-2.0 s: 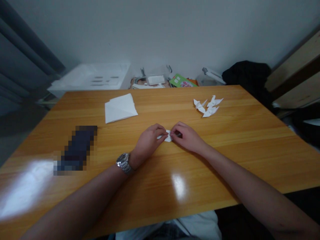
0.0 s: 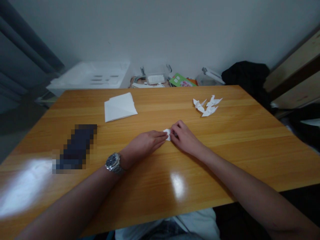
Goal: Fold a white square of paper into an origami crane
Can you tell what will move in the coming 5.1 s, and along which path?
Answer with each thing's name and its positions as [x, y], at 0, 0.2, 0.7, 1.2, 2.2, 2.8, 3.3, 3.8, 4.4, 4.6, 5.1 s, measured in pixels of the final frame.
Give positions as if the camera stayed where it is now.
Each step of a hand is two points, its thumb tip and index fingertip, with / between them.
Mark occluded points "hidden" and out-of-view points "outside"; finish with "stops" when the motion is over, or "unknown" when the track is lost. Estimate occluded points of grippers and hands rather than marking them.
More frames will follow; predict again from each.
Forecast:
left hand: [165, 144]/[170, 139] [165, 143]/[170, 138] [163, 140]/[169, 136] [161, 138]/[167, 133] [156, 139]/[163, 136] [164, 147]/[171, 141] [167, 150]/[174, 141] [168, 151]/[173, 141] [168, 147]/[171, 135] [167, 144]/[168, 135] [164, 142]/[166, 139]
right hand: [171, 134]/[171, 135] [172, 133]/[171, 134] [172, 135]/[170, 134] [172, 137]/[167, 132] [177, 135]/[172, 130] [177, 133]/[171, 126] [179, 131]/[172, 128] [178, 133]/[172, 128] [178, 135]/[172, 132] [178, 136]/[173, 134] [175, 137]/[172, 137]

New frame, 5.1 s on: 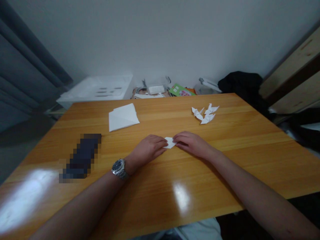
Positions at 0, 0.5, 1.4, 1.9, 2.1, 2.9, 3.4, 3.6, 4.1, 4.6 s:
right hand: [176, 145]/[173, 144] [175, 146]/[174, 145] [175, 142]/[173, 142] [176, 137]/[175, 139] [175, 137]/[175, 139] [175, 145]/[173, 146] stops

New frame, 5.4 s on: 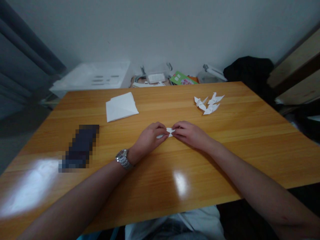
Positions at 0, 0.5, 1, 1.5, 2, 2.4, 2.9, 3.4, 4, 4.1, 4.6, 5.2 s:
left hand: [168, 135]/[169, 135] [169, 141]/[174, 138] [170, 148]/[176, 139] [171, 150]/[177, 140] stops
right hand: [175, 135]/[173, 136] [178, 136]/[171, 132] [179, 134]/[171, 128] [181, 133]/[173, 130] [181, 134]/[173, 129] [181, 133]/[173, 131] [182, 138]/[173, 134] [182, 136]/[173, 133] [182, 136]/[174, 133] [182, 137]/[174, 135] stops

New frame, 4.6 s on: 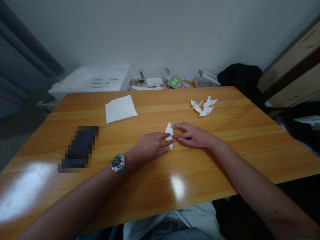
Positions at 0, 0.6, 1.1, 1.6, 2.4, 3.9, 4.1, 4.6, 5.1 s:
left hand: [170, 150]/[175, 142] [170, 150]/[175, 141] [170, 150]/[176, 141] [170, 150]/[176, 142] [170, 150]/[172, 143] [167, 142]/[168, 138] [168, 141]/[168, 139] [168, 140]/[168, 139] [167, 136]/[167, 136]
right hand: [180, 140]/[172, 139] [181, 140]/[173, 138] [181, 140]/[172, 138] [181, 143]/[172, 139] [180, 143]/[172, 140] [174, 140]/[170, 139] [173, 140]/[170, 139] [172, 139]/[170, 140] [171, 135]/[170, 136]

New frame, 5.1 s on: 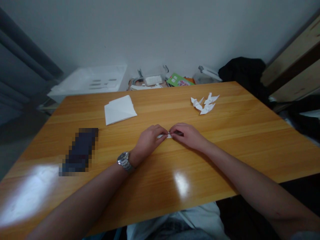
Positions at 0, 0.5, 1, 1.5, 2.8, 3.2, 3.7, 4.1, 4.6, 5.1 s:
left hand: [167, 136]/[168, 136] [168, 139]/[168, 138] [167, 140]/[167, 138] [168, 143]/[170, 135] [171, 151]/[174, 137] stops
right hand: [172, 135]/[171, 135] [172, 136]/[170, 136] [172, 138]/[170, 139] [174, 135]/[172, 134] [177, 136]/[170, 131] [178, 136]/[171, 133] [178, 135]/[171, 131] [178, 135]/[172, 130] [180, 133]/[171, 130] [179, 131]/[172, 126]

